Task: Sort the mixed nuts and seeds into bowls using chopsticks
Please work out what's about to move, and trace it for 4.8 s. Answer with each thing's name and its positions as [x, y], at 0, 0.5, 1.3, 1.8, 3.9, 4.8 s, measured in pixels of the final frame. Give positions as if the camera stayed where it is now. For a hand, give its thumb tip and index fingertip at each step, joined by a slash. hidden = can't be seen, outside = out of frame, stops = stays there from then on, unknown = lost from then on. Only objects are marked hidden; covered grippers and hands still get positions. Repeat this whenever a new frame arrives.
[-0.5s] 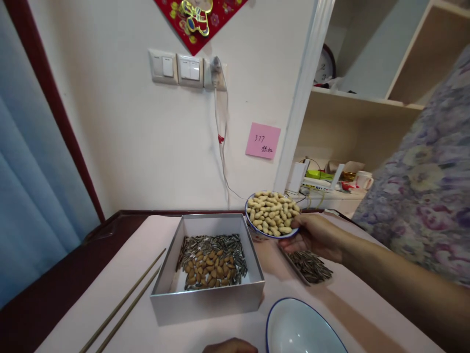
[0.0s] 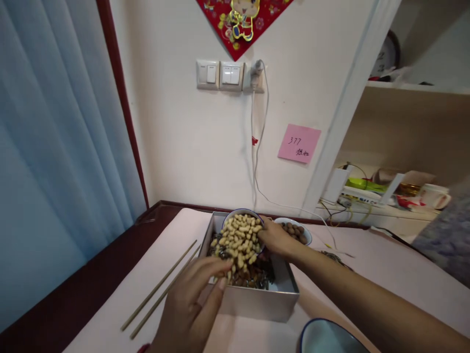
medium white enamel bowl with blue rim: [242, 233] [240, 218] [321, 251] [306, 276] outside [302, 276]
left hand: [223, 282]/[233, 270] [216, 286]/[226, 273] [218, 285]/[222, 279] [206, 279]/[206, 271] [316, 246]/[318, 246] [241, 291]/[246, 271]
right hand: [248, 227]/[248, 223] [259, 225]/[250, 203] [339, 266]/[325, 248] [329, 288]/[311, 268] unknown

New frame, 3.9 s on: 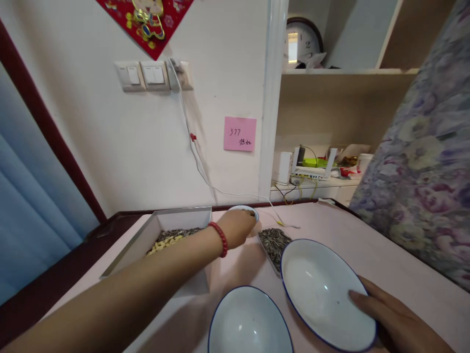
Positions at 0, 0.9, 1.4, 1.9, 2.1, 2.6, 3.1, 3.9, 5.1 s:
medium white enamel bowl with blue rim: [250, 325] [237, 259] stops
small white enamel bowl with blue rim: [246, 214] [246, 214] [241, 221] [242, 221] [240, 209] [192, 207] [175, 222] [228, 200] [234, 218]
left hand: [241, 229]/[246, 229] [162, 286]/[169, 266] unknown

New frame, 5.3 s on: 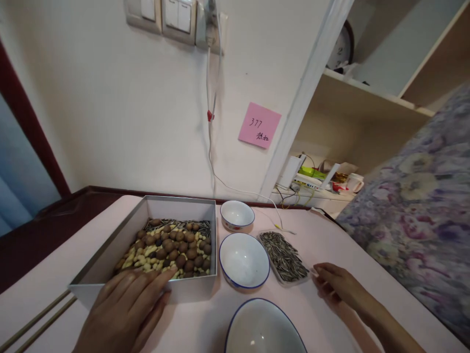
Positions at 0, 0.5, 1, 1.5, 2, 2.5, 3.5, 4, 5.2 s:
clear plastic tray: [283, 257] [283, 257] [291, 259] [299, 234] [187, 221] [175, 197] [222, 204] [298, 268] [284, 275]
left hand: [161, 292]/[172, 274] [157, 293]/[173, 271] [158, 293]/[174, 270] [157, 294]/[172, 276] [153, 303]/[170, 281] [152, 308]/[169, 282] [152, 298]/[170, 277] [156, 295]/[171, 275] [157, 294]/[171, 274]
right hand: [312, 267]/[313, 272] [302, 268]/[307, 274] [311, 274]/[320, 280] [328, 248]/[336, 252] [217, 212]/[223, 213] [206, 215]/[206, 219] [253, 215]/[264, 224] [333, 269]/[336, 279] [297, 251]/[300, 250]

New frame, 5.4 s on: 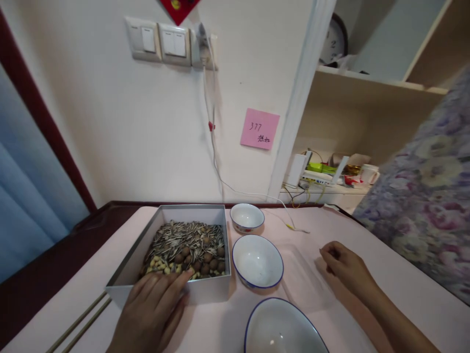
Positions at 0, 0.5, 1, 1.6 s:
right hand: [321, 249]/[322, 257] [309, 274]/[307, 271] [303, 308]/[298, 302] [279, 276]/[273, 266]

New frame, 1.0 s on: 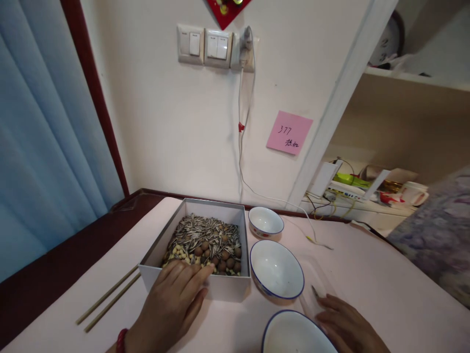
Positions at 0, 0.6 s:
right hand: [322, 326]/[316, 319] [300, 287]/[293, 274]

